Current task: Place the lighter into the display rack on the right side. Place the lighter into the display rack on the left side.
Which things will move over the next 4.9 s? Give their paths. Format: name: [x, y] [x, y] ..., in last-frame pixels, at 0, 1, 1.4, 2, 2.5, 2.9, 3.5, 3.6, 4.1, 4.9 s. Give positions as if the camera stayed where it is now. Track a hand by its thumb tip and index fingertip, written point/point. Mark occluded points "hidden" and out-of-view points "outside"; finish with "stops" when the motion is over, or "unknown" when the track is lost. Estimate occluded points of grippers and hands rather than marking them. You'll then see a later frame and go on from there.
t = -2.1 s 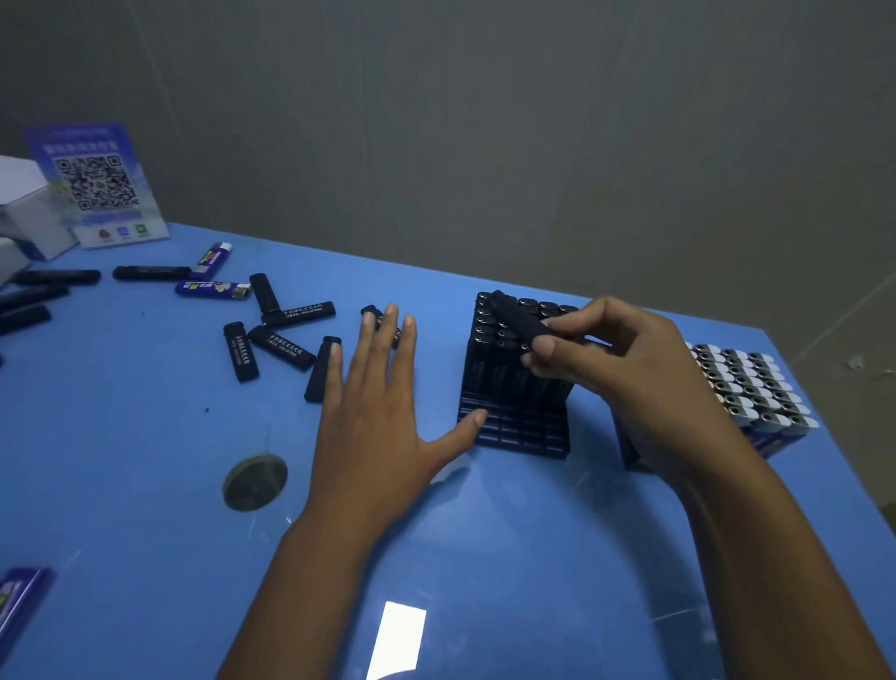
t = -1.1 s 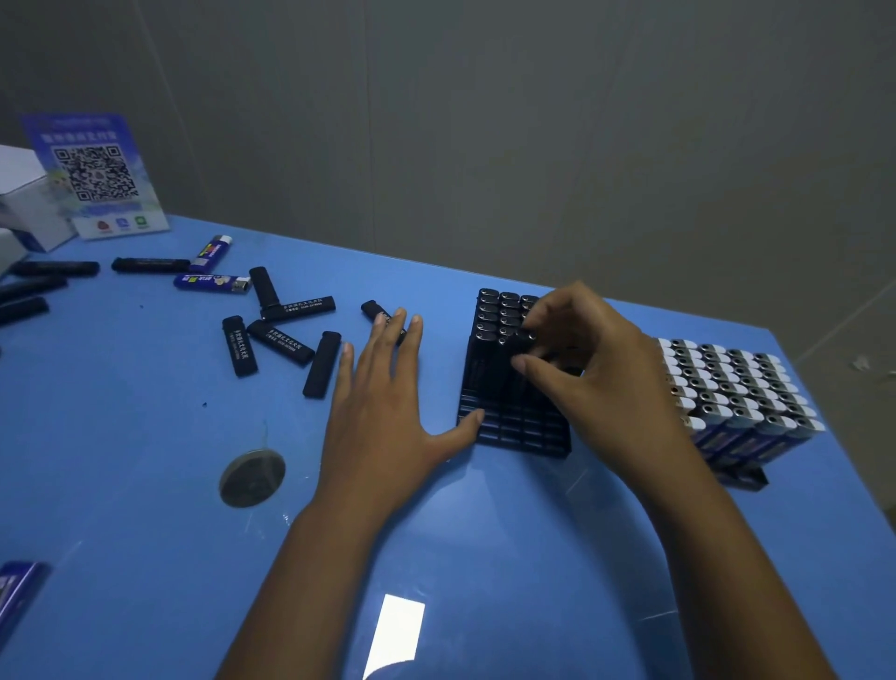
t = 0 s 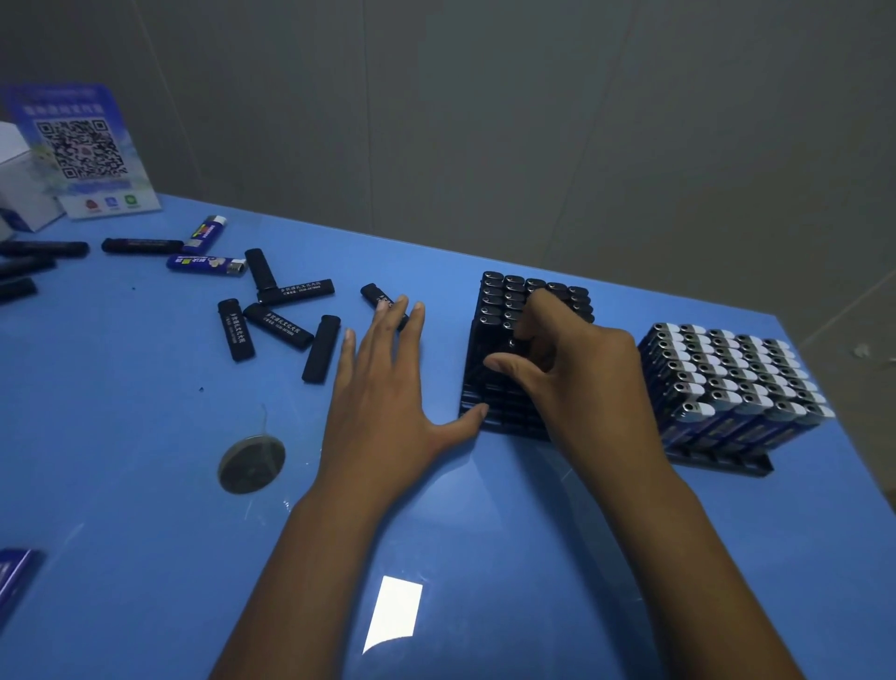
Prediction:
left hand: [486, 402]/[419, 296] [457, 416]/[385, 314] [163, 449]/[52, 330] outside outside outside outside outside outside outside
right hand: [486, 358]/[527, 339] [439, 370]/[463, 293] [207, 413]/[248, 299] outside outside outside outside outside outside [20, 286]/[58, 232]

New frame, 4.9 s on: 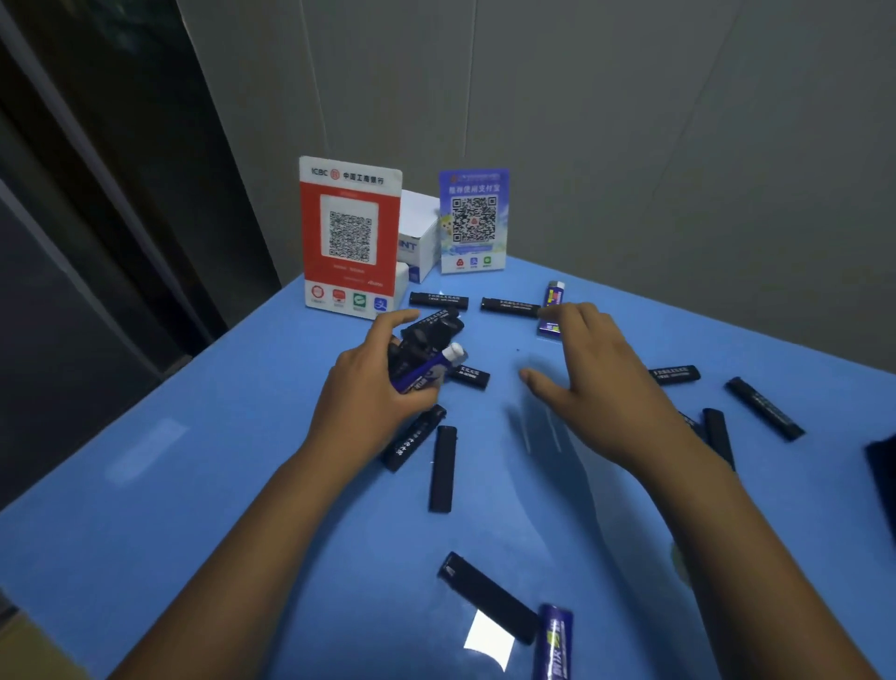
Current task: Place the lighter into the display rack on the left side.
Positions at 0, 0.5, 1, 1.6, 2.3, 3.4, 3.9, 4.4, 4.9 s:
purple lighter with white cap: [427, 369] [600, 415] [847, 515] outside outside outside outside outside outside
bunch of black lighters: [414, 352] [584, 403] [844, 503] outside outside outside outside outside outside
left hand: [443, 382]/[423, 312] [648, 456]/[604, 363] outside/[869, 464] outside outside outside outside outside outside
right hand: [523, 365]/[542, 320] [714, 432]/[745, 372] outside outside outside outside outside outside outside

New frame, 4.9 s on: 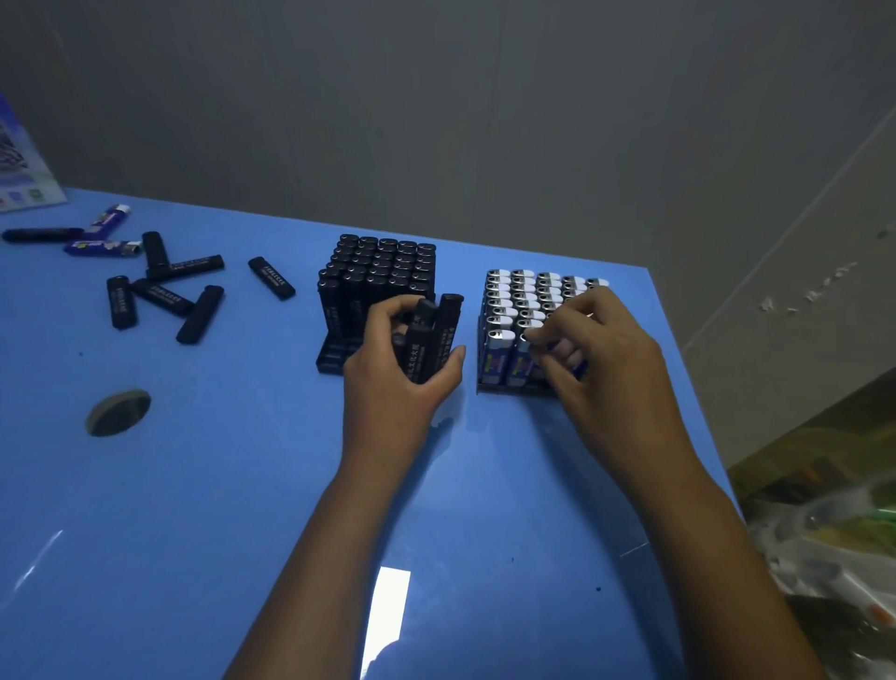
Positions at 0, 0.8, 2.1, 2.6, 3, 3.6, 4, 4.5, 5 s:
bunch of black lighters: [430, 338] [300, 322] [271, 322] [269, 320] [272, 321] [284, 336] [282, 339] [272, 331] [274, 331]
black lighter with white text: hidden hidden [281, 269] [266, 276] [271, 281] [251, 279] [236, 278] [213, 276] [213, 276]
black lighter with white text: hidden hidden hidden hidden hidden [278, 323] [278, 330] [323, 270] [358, 241]
left hand: [462, 351]/[427, 306] [341, 338]/[302, 286] [320, 336]/[286, 286] [313, 330]/[283, 284] [316, 331]/[285, 284] [325, 342]/[301, 289] [323, 342]/[302, 288] [318, 330]/[288, 280] [320, 332]/[293, 281]
right hand: [542, 352]/[538, 346] [412, 305]/[427, 253] [375, 282]/[373, 264] [356, 296]/[360, 288] [359, 300]/[355, 291] [295, 297]/[288, 283] [299, 303]/[294, 292] [365, 279]/[365, 261] [371, 280]/[375, 204]

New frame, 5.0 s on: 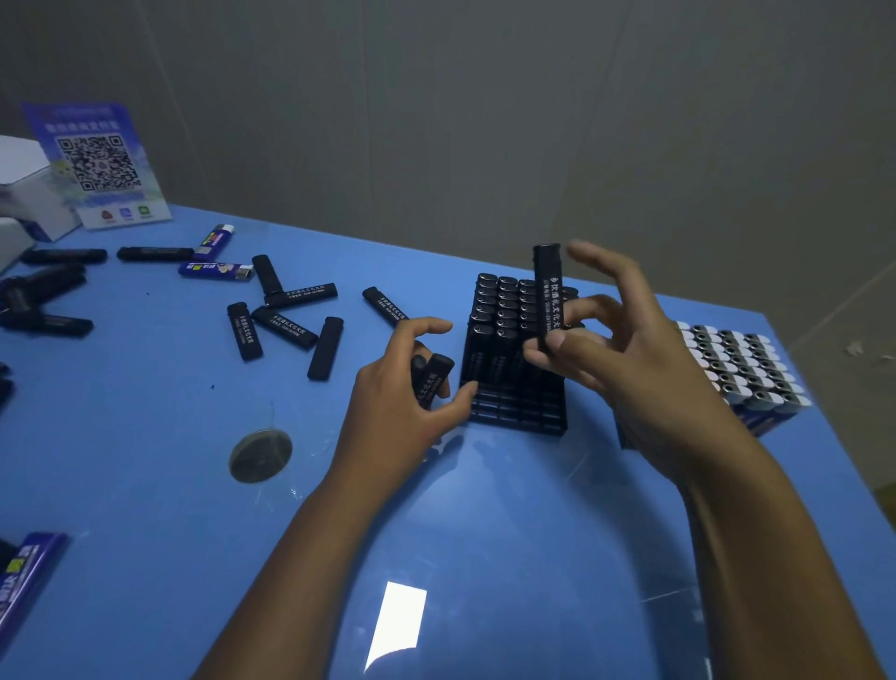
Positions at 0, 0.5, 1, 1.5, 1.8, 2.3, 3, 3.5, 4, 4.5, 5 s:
black lighter with white text: [549, 296] [534, 355] [528, 362] [524, 362] hidden hidden hidden [524, 360] stops
black lighter with white text: [434, 380] [434, 380] [434, 381] [435, 380] [438, 382] [452, 377] [548, 302] [546, 358] stops
left hand: [477, 382]/[451, 327] [477, 383]/[451, 328] [477, 383]/[451, 327] [479, 383]/[453, 326] [478, 390]/[457, 330] [478, 389]/[458, 335] [477, 383]/[451, 327] [477, 384]/[451, 328] [476, 385]/[453, 330] [476, 385]/[453, 330] [499, 404]/[464, 321]
right hand: [552, 336]/[563, 255] [536, 351]/[548, 320] [533, 364]/[537, 342] [520, 345]/[516, 332] [464, 370]/[464, 352] [476, 357]/[455, 337] [552, 338]/[568, 232] [543, 332]/[548, 320] [554, 347]/[557, 333] [554, 357]/[554, 344] [492, 358]/[492, 343]

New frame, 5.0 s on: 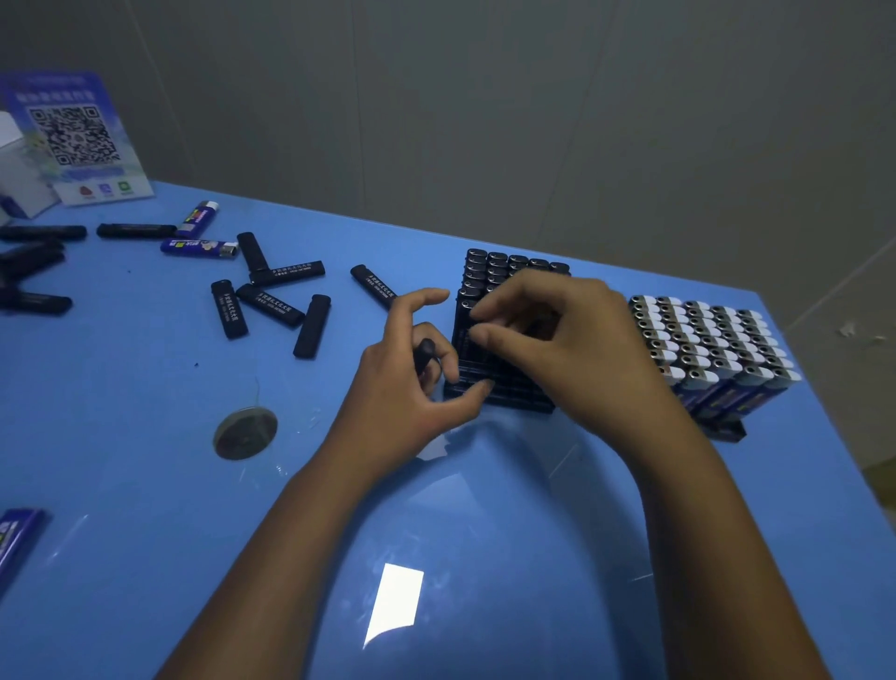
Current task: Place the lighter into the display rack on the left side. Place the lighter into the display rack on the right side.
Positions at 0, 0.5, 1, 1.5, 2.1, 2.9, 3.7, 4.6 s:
black lighter with white text: [423, 355] [433, 366] [504, 297] [535, 284] [559, 340] [561, 340] hidden hidden
left hand: [487, 380]/[452, 296] [484, 403]/[454, 293] [459, 369]/[397, 279] [456, 369]/[394, 284] [458, 370]/[403, 290] [463, 377]/[409, 290] [443, 361]/[389, 282] [302, 300]/[243, 225]
right hand: [479, 332]/[480, 317] [438, 368]/[429, 348] [531, 326]/[546, 307] [529, 326]/[535, 221] [553, 324]/[566, 316] [575, 327]/[570, 315] [445, 345]/[463, 266] [274, 253]/[308, 197]

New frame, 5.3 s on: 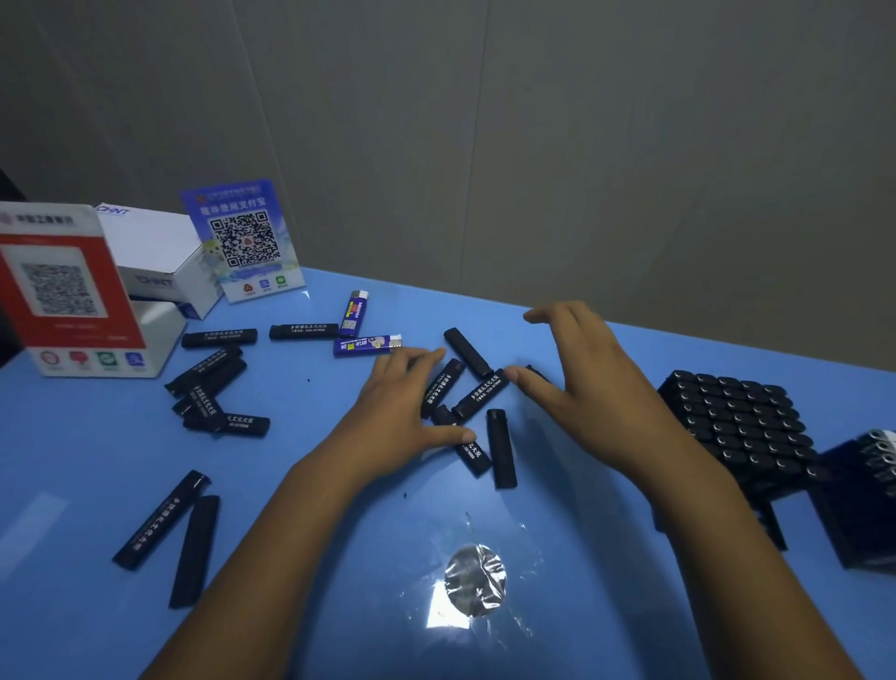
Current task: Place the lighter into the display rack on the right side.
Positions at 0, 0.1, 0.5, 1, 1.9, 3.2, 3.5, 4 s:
handful of black lighters: [459, 402] [459, 403] [483, 413] [494, 404] [514, 395] [686, 522] [796, 578] [795, 548]
left hand: [472, 429]/[446, 340] [476, 434]/[456, 348] [494, 469]/[493, 365] [508, 442]/[490, 339] [500, 430]/[494, 367] [763, 589]/[707, 510] [876, 636]/[806, 542] [812, 570]/[779, 514]
right hand: [510, 364]/[527, 317] [513, 363]/[529, 318] [529, 370]/[545, 322] [550, 371]/[567, 324] [589, 385]/[605, 336] [832, 544]/[851, 467] outside [854, 570]/[857, 532]

